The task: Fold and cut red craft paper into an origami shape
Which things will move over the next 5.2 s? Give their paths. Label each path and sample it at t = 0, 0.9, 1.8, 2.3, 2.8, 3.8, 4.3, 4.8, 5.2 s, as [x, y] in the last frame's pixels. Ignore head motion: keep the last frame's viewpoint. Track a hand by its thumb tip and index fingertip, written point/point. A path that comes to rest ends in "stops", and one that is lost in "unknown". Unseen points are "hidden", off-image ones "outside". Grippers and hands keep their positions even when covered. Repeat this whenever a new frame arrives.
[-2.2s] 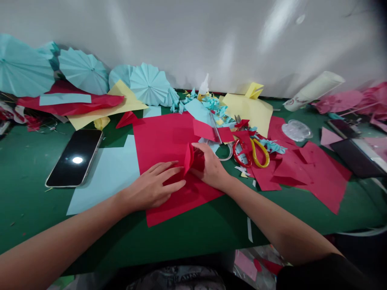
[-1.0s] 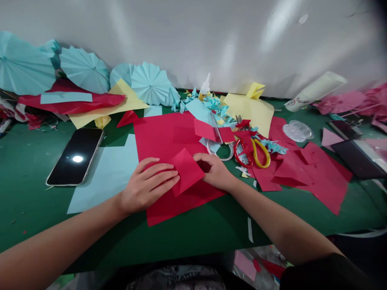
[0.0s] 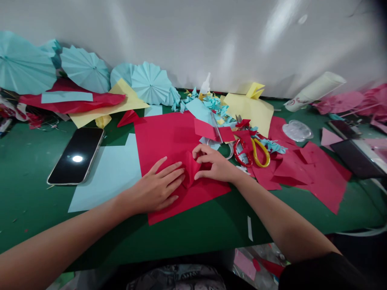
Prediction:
left hand: [180, 196]/[186, 179] [181, 199]/[185, 186] [181, 197]/[192, 181] [182, 197]/[192, 183] [180, 200]/[192, 189] [180, 200]/[191, 185] [180, 198]/[187, 182] [184, 196]/[186, 183] [184, 201]/[191, 182]
right hand: [192, 179]/[202, 171] [188, 168]/[196, 169] [184, 165]/[193, 166] [186, 164]/[194, 167] [186, 163]/[194, 167] [188, 162]/[192, 164] [191, 166]/[202, 168] [193, 161]/[206, 167] [193, 161]/[204, 168]

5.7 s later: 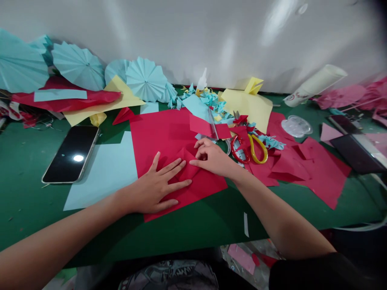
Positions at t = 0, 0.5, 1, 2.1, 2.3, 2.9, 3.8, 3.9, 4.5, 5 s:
left hand: [178, 200]/[192, 183] [175, 190]/[182, 175] [169, 194]/[179, 180] [176, 199]/[186, 183] [178, 201]/[185, 182] [176, 200]/[187, 179] [176, 201]/[190, 179] [177, 201]/[190, 180] [178, 198]/[188, 181] [177, 195]/[180, 184]
right hand: [190, 162]/[199, 164] [189, 174]/[197, 168] [186, 167]/[194, 166] [182, 165]/[193, 162] [181, 162]/[191, 162] [179, 162]/[188, 162] [181, 158]/[188, 161] [180, 158]/[188, 161] [178, 158]/[188, 158] [181, 157]/[190, 156]

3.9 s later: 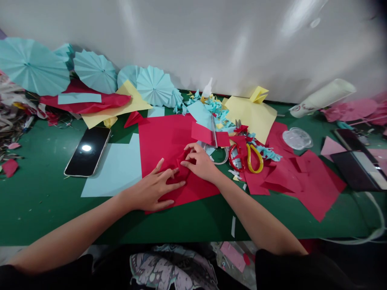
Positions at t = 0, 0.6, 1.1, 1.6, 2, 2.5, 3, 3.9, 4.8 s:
left hand: [174, 200]/[187, 183] [176, 198]/[186, 184] [175, 195]/[178, 186] [177, 182]/[174, 173] [180, 185]/[176, 173] [181, 192]/[186, 176] [178, 190]/[185, 178] stops
right hand: [181, 162]/[187, 166] [179, 163]/[187, 163] [181, 162]/[189, 162] [181, 162]/[188, 162] [181, 162]/[187, 163] [181, 163]/[187, 163] [184, 157]/[188, 158] [185, 152]/[186, 150] [184, 160]/[187, 162]

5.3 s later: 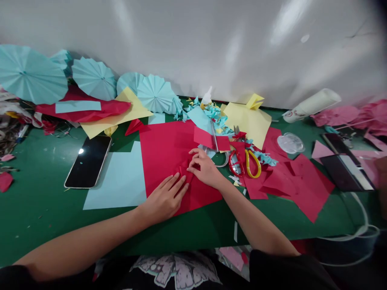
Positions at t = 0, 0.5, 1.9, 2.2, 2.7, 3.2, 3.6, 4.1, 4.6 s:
left hand: [180, 199]/[189, 185] [181, 198]/[187, 183] [184, 203]/[189, 186] [183, 203]/[189, 186] [179, 202]/[187, 178] [179, 201]/[186, 172] [176, 208]/[189, 191] [173, 212]/[188, 181] [175, 211]/[189, 190]
right hand: [188, 168]/[191, 170] [190, 167]/[191, 169] [188, 156]/[190, 157] [187, 167]/[190, 168] [189, 167]/[191, 169] [187, 167]/[191, 169] [181, 171]/[189, 169] [182, 183]/[188, 168] [182, 187]/[190, 168]

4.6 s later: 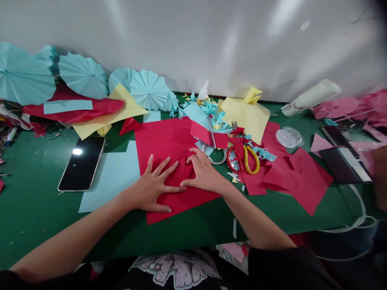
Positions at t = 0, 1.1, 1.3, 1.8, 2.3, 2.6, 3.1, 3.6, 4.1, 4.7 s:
left hand: [173, 211]/[186, 188] [173, 210]/[187, 191] [173, 210]/[187, 191] [173, 210]/[187, 190] [171, 182]/[175, 177] [173, 187]/[176, 185] [178, 198]/[186, 185] [180, 206]/[190, 193] stops
right hand: [180, 185]/[187, 166] [184, 171]/[192, 166] [180, 172]/[189, 166] [184, 165]/[186, 163] [178, 176]/[186, 174] [181, 175]/[186, 173] [186, 178]/[197, 182] [187, 173]/[198, 162] [184, 170]/[192, 167] [183, 154]/[191, 156]

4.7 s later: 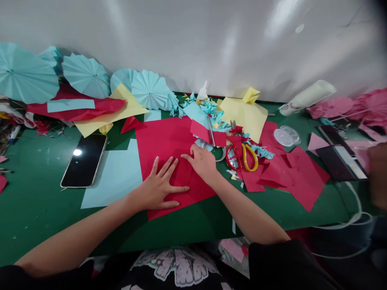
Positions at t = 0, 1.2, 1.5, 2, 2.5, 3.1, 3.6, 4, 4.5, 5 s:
left hand: [180, 203]/[191, 188] [174, 176]/[174, 164] [174, 177]/[175, 165] [172, 176]/[176, 168] [176, 183]/[179, 177] [176, 188]/[178, 186] [173, 189]/[178, 187] [168, 190]/[186, 181] [168, 188]/[185, 178] [169, 186]/[184, 180]
right hand: [183, 152]/[190, 154] [179, 180]/[180, 158] [181, 177]/[177, 154] [182, 174]/[181, 155] [180, 176]/[182, 161] [183, 168]/[185, 167] [185, 164]/[186, 167] [184, 168]/[187, 168] stops

